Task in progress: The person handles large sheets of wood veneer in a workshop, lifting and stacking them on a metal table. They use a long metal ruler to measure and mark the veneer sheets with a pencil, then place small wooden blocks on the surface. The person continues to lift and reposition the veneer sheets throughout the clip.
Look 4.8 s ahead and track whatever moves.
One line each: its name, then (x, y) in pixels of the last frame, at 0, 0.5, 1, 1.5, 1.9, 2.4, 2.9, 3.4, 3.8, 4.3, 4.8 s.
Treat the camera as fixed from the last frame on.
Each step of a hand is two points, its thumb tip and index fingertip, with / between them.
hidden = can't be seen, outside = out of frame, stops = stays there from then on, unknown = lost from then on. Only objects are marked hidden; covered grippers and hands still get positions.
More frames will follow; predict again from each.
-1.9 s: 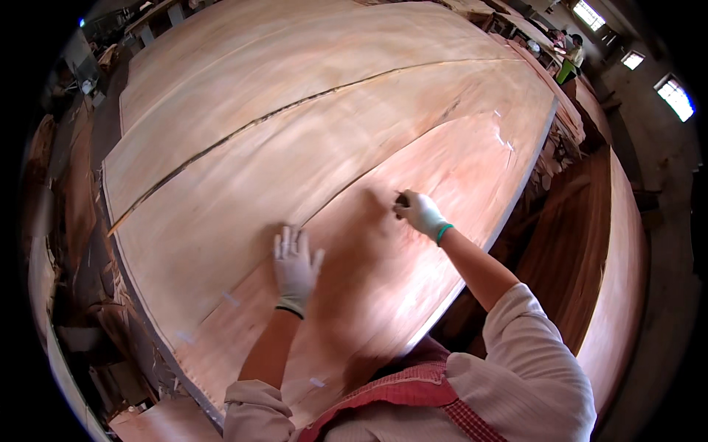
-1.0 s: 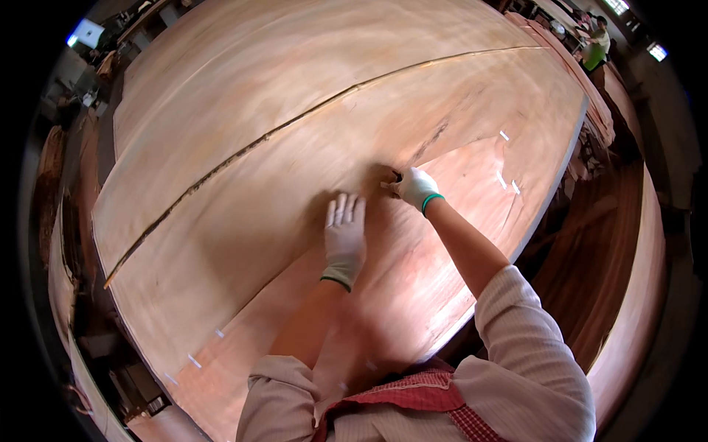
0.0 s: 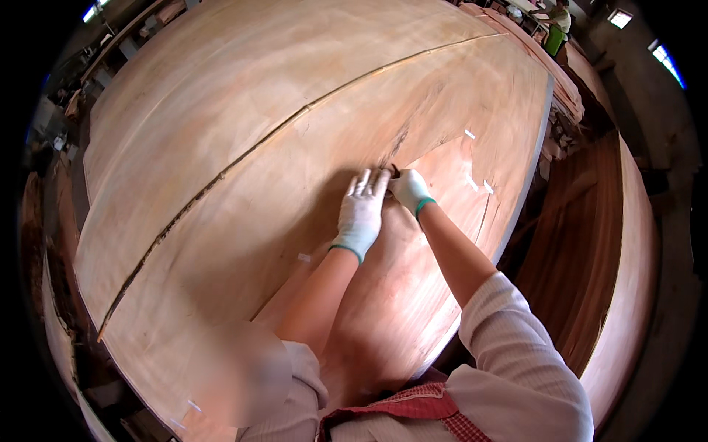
small dark knife: (395, 172) (389, 300) outside outside outside outside outside outside outside outside (156, 423)
left hand: (372, 197)/(382, 170) (263, 295)/(267, 282) outside outside outside outside outside unknown
right hand: (385, 179)/(389, 185) (376, 303)/(376, 304) outside outside outside outside outside outside outside outside (154, 425)/(157, 423)

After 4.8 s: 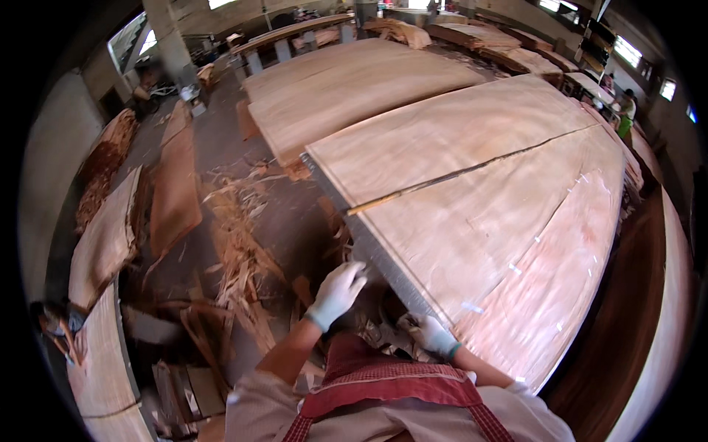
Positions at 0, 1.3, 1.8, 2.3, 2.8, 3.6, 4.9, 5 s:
large taped veneer sheet: (492, 199) (449, 159) (504, 187) (506, 206) (544, 265) (622, 329) (640, 393) (639, 397)
long thin ruler stick: (481, 166) (481, 166) (352, 250) (325, 228) (392, 366) hidden hidden hidden
small dark knife: (409, 322) (353, 189) (446, 248) (404, 249) (477, 320) hidden hidden hidden
left hand: (364, 279)/(362, 266) (300, 145)/(300, 145) (332, 236)/(333, 240) (347, 210)/(341, 212) (434, 371)/(446, 356) (528, 439)/(525, 438) unknown
right hand: (403, 325)/(402, 325) (342, 187)/(344, 194) (435, 244)/(433, 245) (397, 245)/(401, 256) (477, 316)/(478, 322) unknown

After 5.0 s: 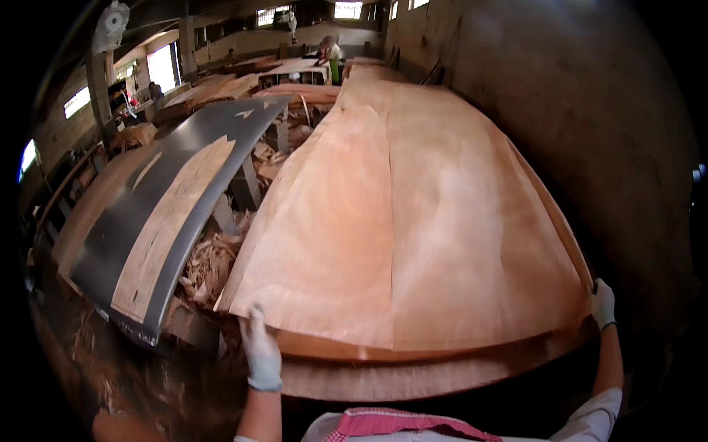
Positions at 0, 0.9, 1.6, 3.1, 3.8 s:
large taped veneer sheet: (409, 221) (451, 216) (425, 261) (494, 269) (501, 237)
small dark knife: (594, 287) (592, 268) hidden (576, 304) (627, 319)
left hand: (260, 309)/(250, 293) (313, 321)/(292, 305) (294, 338)/(292, 336) (512, 351)/(515, 328) (511, 350)/(515, 328)
right hand: (591, 285)/(595, 285) (593, 271)/(596, 270) (580, 287)/(582, 283) (572, 309)/(577, 306) (626, 319)/(630, 318)

